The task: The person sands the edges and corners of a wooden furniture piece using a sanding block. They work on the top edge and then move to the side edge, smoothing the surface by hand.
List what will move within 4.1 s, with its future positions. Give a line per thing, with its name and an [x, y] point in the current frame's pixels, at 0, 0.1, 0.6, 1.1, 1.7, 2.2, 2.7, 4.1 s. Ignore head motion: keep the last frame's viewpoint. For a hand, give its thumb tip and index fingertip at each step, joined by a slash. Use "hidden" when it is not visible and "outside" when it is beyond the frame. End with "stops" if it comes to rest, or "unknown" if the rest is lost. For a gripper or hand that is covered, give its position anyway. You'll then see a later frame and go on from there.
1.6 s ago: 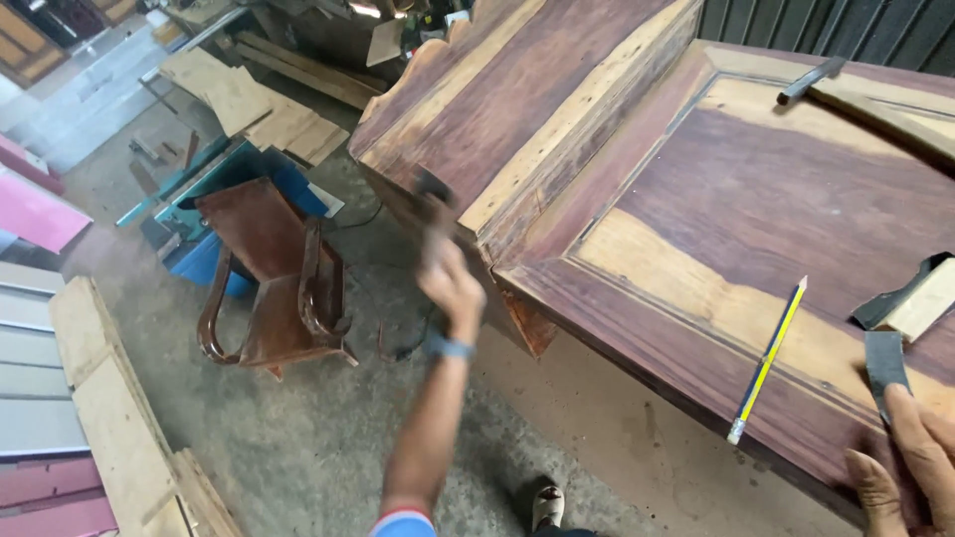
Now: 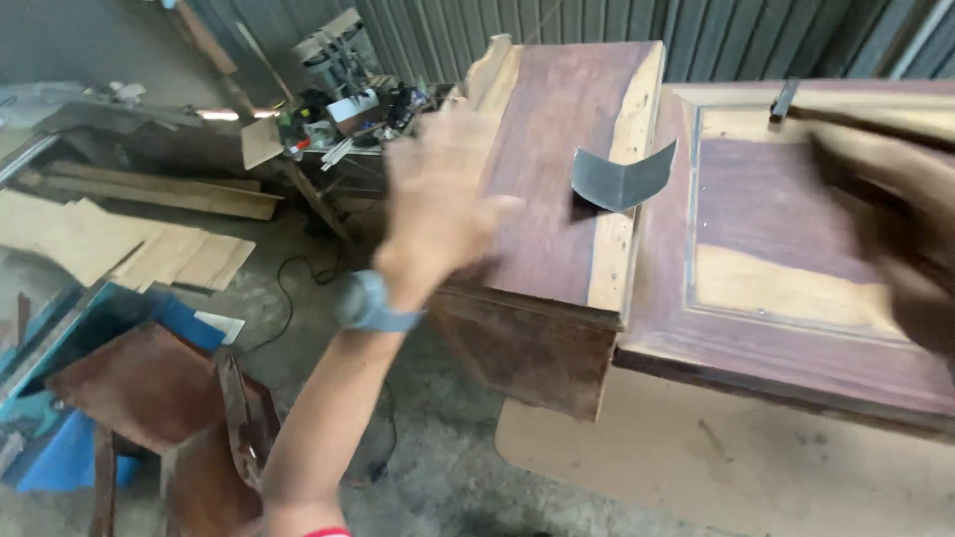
sandpaper-wrapped sanding block: hidden [676, 108] [464, 137] [462, 119] [436, 181] [409, 171] [466, 66] [439, 88]
curled dark sandpaper sheet: [622, 179] [622, 179] [648, 166] [763, 221] stops
left hand: [518, 199]/[494, 121] [455, 200]/[433, 140] [421, 213]/[417, 185] [415, 216]/[410, 191] [416, 233]/[412, 208] [404, 248]/[402, 217] [409, 243]/[396, 200] [427, 207]/[420, 190]

